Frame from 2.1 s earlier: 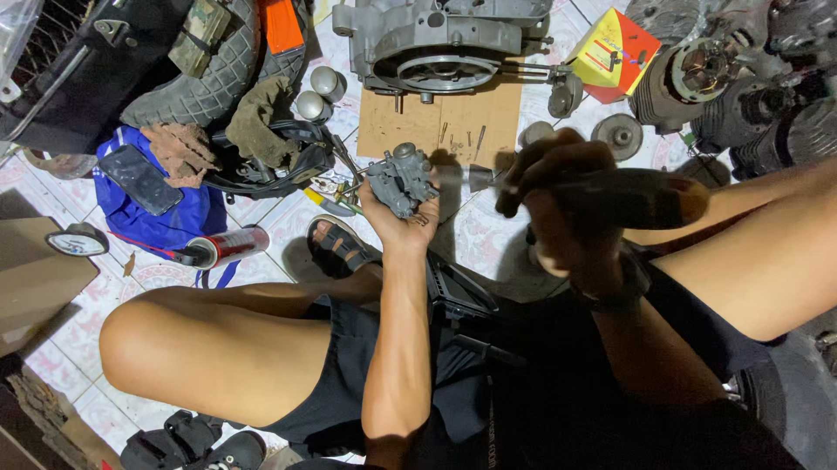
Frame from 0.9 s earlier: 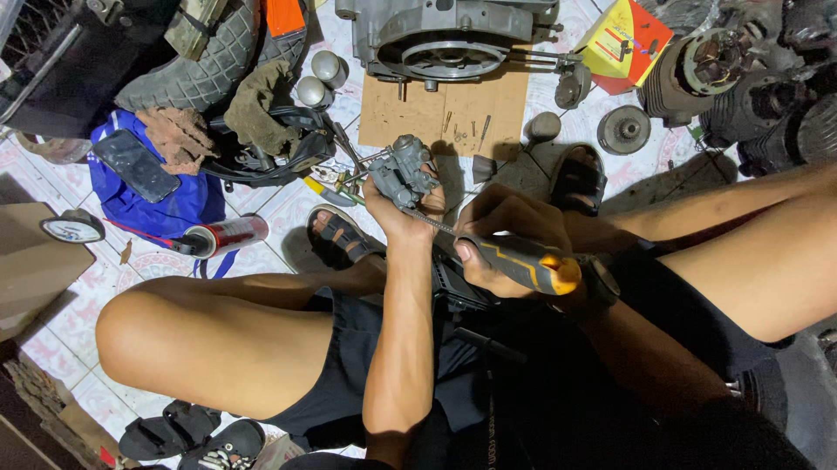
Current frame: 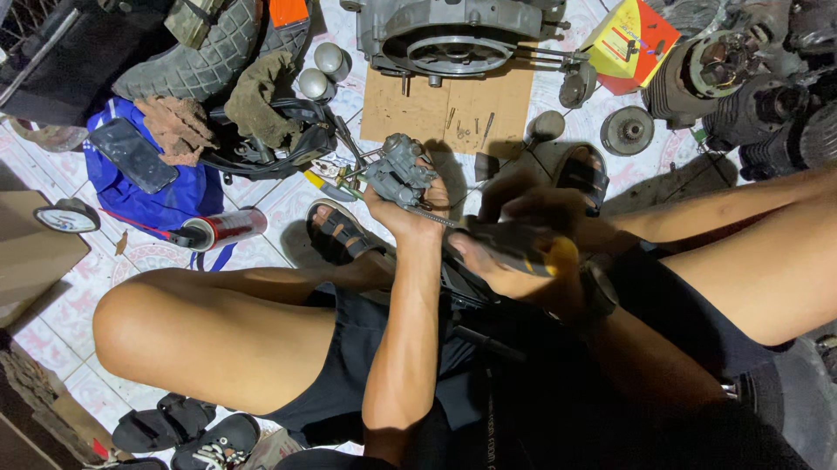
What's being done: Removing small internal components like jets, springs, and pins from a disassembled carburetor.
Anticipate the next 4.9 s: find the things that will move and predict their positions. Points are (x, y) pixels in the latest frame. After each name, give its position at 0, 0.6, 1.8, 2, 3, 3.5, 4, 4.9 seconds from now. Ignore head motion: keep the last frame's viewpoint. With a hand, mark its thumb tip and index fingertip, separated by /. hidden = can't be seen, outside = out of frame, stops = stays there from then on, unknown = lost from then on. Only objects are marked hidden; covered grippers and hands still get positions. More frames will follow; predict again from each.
gray metal carburetor: (399, 171) (403, 170) (415, 176) (416, 176) (426, 170) stops
black and orange screwdriver: (500, 243) (512, 233) (534, 264) (533, 263) (506, 226) (498, 205) (494, 203) (496, 212)
left hand: (371, 169)/(399, 165) (379, 171)/(405, 164) (397, 175)/(421, 161) (401, 177)/(424, 162) (406, 179)/(427, 157) (403, 178)/(427, 154) (401, 180)/(422, 162) (401, 180)/(431, 152)
right hand: (464, 256)/(488, 246) (536, 257)/(539, 231) (554, 285)/(530, 293) (551, 281)/(529, 295) (485, 263)/(525, 203) (513, 228)/(535, 182) (494, 220)/(524, 189) (512, 261)/(516, 208)

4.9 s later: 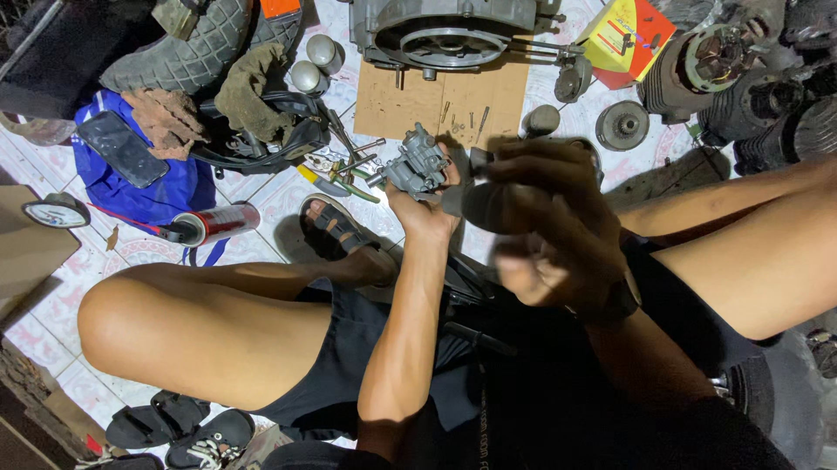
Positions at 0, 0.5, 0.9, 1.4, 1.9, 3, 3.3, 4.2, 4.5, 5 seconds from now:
gray metal carburetor: (417, 163) (433, 111) (457, 93) (441, 100) (442, 105) stops
black and orange screwdriver: (489, 205) (537, 147) (568, 129) (533, 154) (537, 147) stops
left hand: (396, 173)/(427, 145) (383, 129)/(427, 104) (407, 97)/(448, 84) (392, 107)/(432, 96) (394, 111)/(431, 99) (397, 114)/(437, 105) stops
right hand: (505, 256)/(510, 201) (583, 153)/(587, 135) (550, 162)/(598, 122) (537, 193)/(578, 157) (585, 174)/(595, 149) (591, 168)/(604, 145) (529, 192)/(585, 157) (579, 195)/(597, 140) (578, 161)/(590, 157) (567, 174)/(580, 149)

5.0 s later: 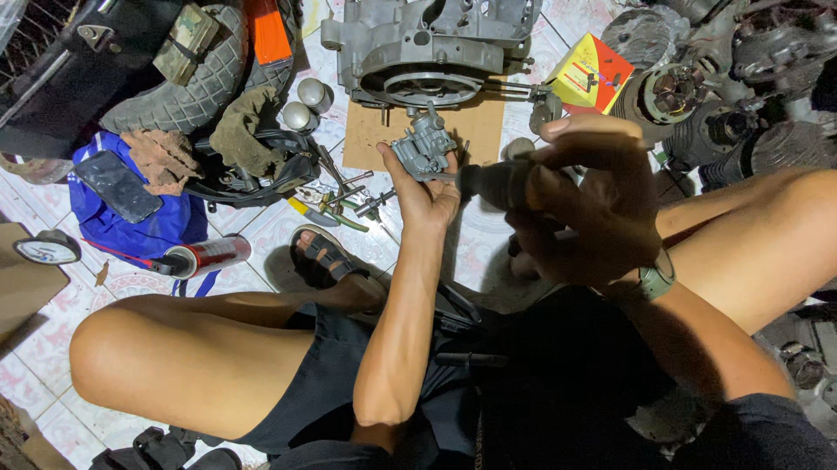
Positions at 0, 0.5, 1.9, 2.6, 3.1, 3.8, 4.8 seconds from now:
right hand: (524, 202)/(529, 181) (534, 197)/(539, 180) (532, 214)/(533, 179) (552, 215)/(549, 160) (518, 238)/(540, 188) (532, 222)/(545, 182) (520, 201)/(543, 178)

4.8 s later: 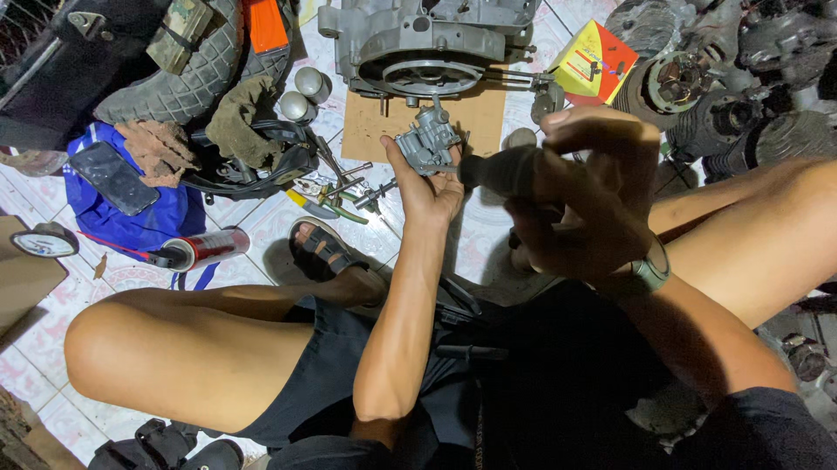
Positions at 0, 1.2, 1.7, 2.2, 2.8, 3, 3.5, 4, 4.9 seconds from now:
black and orange screwdriver: (502, 171) (509, 173) (508, 163) (506, 162) (507, 171) (506, 166) (503, 168) (504, 163) (528, 153)
right hand: (521, 191)/(545, 166) (512, 195)/(533, 160) (546, 179)/(564, 128) (547, 178)/(560, 133) (521, 197)/(536, 160) (534, 188)/(535, 143) (516, 189)/(539, 167) (544, 187)/(555, 136) (561, 177)/(573, 130)

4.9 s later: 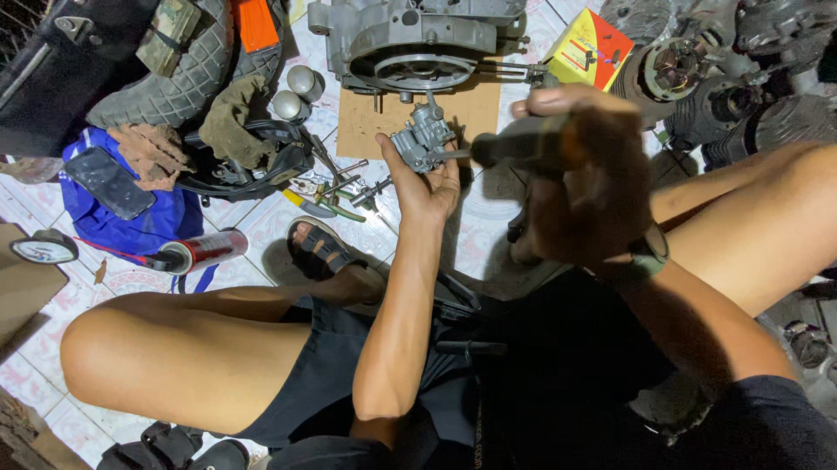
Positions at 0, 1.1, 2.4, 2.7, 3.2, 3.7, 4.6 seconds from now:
black and orange screwdriver: (518, 146) (436, 133) (437, 131) (438, 129) (437, 129) (440, 126) (444, 126)
left hand: (380, 141)/(420, 134) (367, 135)/(425, 131) (365, 126)/(424, 126) (367, 127)/(426, 125) (374, 129)/(427, 126) (375, 133)/(432, 128) (374, 140)/(422, 119)
right hand: (554, 170)/(563, 121) (418, 172)/(431, 170) (432, 175)/(432, 171) (436, 172)/(441, 164) (434, 179)/(438, 171) (429, 178)/(438, 168) (428, 176)/(443, 161)

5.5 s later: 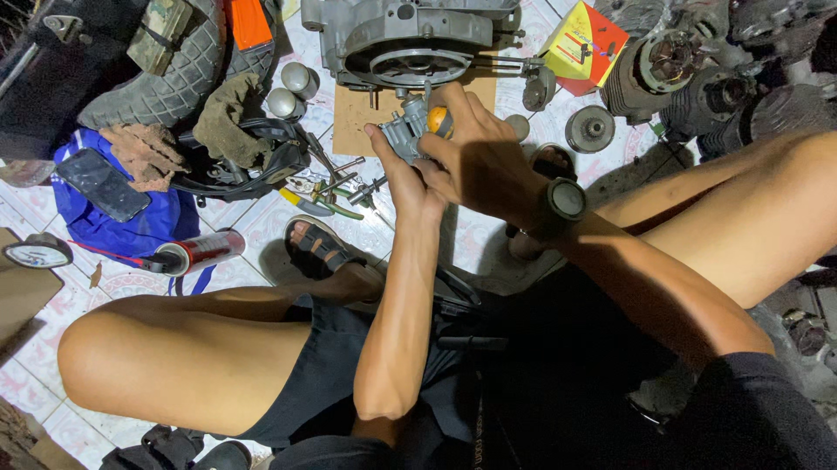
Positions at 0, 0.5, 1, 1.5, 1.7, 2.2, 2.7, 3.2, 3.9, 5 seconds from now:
gray metal carburetor: (407, 128) (407, 129) (408, 130) (408, 130) (408, 131) (406, 129) (405, 130) (405, 130) (299, 156) (339, 148)
black and orange screwdriver: (439, 120) (440, 121) (444, 119) (442, 119) (444, 119) (444, 116) (438, 121) (440, 118) (447, 102) (449, 104)
small screw with spring: hidden hidden hidden hidden hidden hidden hidden (437, 160) (438, 126) (436, 133)
left hand: (369, 138)/(416, 114) (371, 138)/(421, 118) (371, 138)/(417, 117) (369, 139)/(421, 123) (369, 138)/(417, 116) (368, 136)/(418, 121) (368, 136)/(418, 115) (367, 136)/(415, 113) (257, 171)/(289, 152) (294, 151)/(338, 153)
right hand: (424, 167)/(438, 155) (423, 169)/(438, 155) (419, 171)/(440, 152) (427, 177)/(432, 155) (429, 170)/(441, 158) (424, 174)/(440, 153) (427, 169)/(431, 161) (427, 168)/(430, 155) (430, 137)/(429, 134) (443, 144)/(438, 126)

